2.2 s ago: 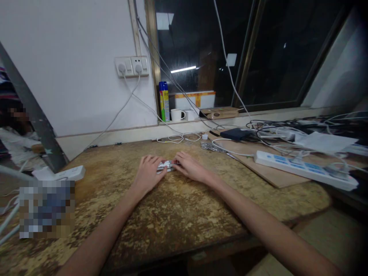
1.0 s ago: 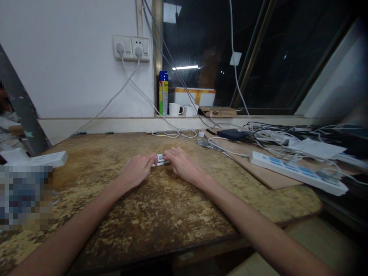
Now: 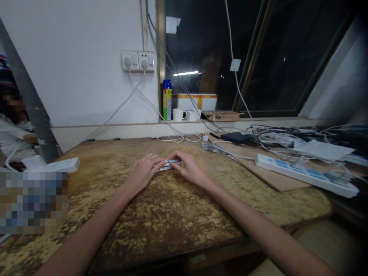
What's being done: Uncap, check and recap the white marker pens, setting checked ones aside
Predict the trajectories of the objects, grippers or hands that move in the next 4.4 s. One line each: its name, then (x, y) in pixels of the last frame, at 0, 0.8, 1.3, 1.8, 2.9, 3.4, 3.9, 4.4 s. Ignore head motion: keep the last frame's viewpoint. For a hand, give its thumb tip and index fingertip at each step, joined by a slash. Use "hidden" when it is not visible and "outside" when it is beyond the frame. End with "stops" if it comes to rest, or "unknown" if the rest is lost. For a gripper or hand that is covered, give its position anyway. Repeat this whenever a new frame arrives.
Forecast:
white pen (barrel): (163, 163) (163, 162) (164, 161) (163, 161) (157, 161) (152, 158) stops
grey pen grip with refill: (174, 162) (173, 161) (177, 160) (175, 161) (185, 156) (190, 153) stops
left hand: (166, 164)/(167, 164) (165, 161)/(164, 167) (166, 163)/(166, 167) (166, 162)/(167, 165) (163, 161)/(166, 160) (157, 157)/(158, 155) (155, 159)/(158, 156) (154, 160)/(159, 155)
right hand: (170, 164)/(169, 162) (169, 164)/(167, 162) (169, 161)/(168, 164) (170, 161)/(168, 162) (178, 154)/(176, 159) (183, 148)/(182, 155) (184, 150)/(183, 153) (182, 153)/(182, 154)

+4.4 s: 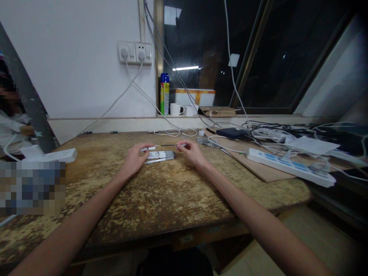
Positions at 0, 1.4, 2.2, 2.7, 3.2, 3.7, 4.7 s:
left hand: (149, 151)/(154, 147) (150, 151)/(154, 148) (150, 151)/(153, 148) (151, 151)/(154, 147) (153, 149)/(156, 147) (155, 150)/(157, 147) (159, 152)/(161, 150)
right hand: (177, 145)/(177, 146) (177, 143)/(177, 145) (178, 143)/(178, 143) (182, 140)/(181, 148) (182, 140)/(182, 149) (180, 142)/(181, 151) (172, 146)/(173, 150)

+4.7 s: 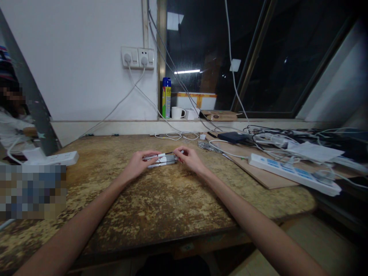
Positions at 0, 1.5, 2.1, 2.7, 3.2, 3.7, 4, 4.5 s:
white pen (barrel): (154, 156) (155, 155) (156, 156) (159, 158) (160, 159) stops
grey pen grip with refill: (182, 152) (183, 149) (177, 152) (175, 155) (175, 157) hidden hidden hidden
right hand: (174, 151)/(174, 155) (181, 148)/(180, 147) (172, 154)/(170, 152) (174, 153)/(172, 153) (173, 153)/(170, 156) stops

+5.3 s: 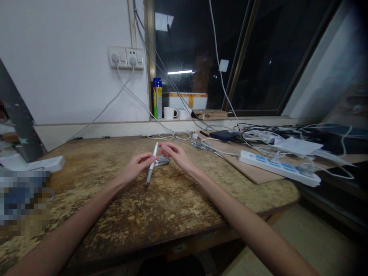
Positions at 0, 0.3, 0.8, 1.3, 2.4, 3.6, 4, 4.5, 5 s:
white pen (barrel): (154, 159) (156, 160) (168, 151) (173, 148) (175, 147) (171, 144) (152, 153) (154, 155) (154, 179)
grey pen grip with refill: (148, 179) (153, 178) (163, 163) (168, 159) (169, 158) (171, 159) hidden hidden hidden
left hand: (157, 158)/(160, 162) (158, 157)/(162, 159) (142, 149)/(147, 153) (141, 150)/(147, 154) (142, 150)/(148, 155) (146, 152)/(151, 154) (152, 155)/(153, 153) (145, 153)/(145, 155) (146, 188)/(150, 183)
right hand: (162, 147)/(158, 147) (159, 143)/(157, 148) (173, 133)/(173, 136) (179, 131)/(179, 133) (183, 130)/(182, 131) (171, 133)/(171, 132) (152, 155)/(153, 153) (164, 153)/(164, 160) (166, 178)/(165, 178)

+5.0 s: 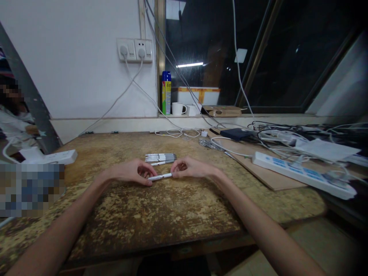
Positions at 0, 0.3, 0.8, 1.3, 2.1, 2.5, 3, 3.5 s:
white pen (barrel): hidden hidden (161, 163) (158, 164) (161, 156) stops
left hand: (152, 186)/(156, 181) (151, 188)/(156, 183) (155, 165)/(157, 165) (156, 166)/(159, 164) (157, 153)/(159, 157) (157, 157)/(157, 163) (159, 156)/(160, 160) (160, 157)/(160, 162)
right hand: (173, 177)/(172, 177) (175, 182)/(173, 180) (172, 167)/(172, 170) (177, 163)/(174, 161) (171, 153)/(172, 160) (174, 156)/(172, 162) (170, 158)/(170, 156) (168, 160)/(169, 156)

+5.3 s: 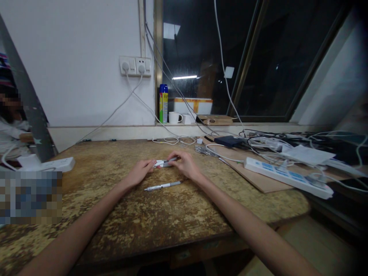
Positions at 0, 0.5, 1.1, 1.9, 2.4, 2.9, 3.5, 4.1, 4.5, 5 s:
white pen (barrel): (158, 163) (155, 163) (153, 163) (148, 159) (148, 160) (148, 160) (151, 159) stops
grey pen grip with refill: (171, 159) (174, 156) (178, 157) (183, 153) (183, 153) (183, 154) (184, 155) (186, 155) (184, 155) (183, 154)
left hand: (158, 162)/(158, 170) (157, 166)/(165, 161) (155, 164)/(163, 160) (149, 160)/(154, 156) (149, 162)/(154, 158) (149, 162)/(153, 158) (152, 160)/(156, 158) (152, 159)/(155, 158) (151, 158)/(154, 161) (151, 157)/(154, 157)
right hand: (168, 162)/(168, 161) (170, 158)/(168, 157) (172, 156)/(171, 160) (178, 149)/(178, 156) (176, 153)/(178, 154) (177, 151)/(178, 155) (180, 149)/(180, 156) (182, 148)/(183, 156) (181, 149)/(181, 156) (178, 151)/(178, 154)

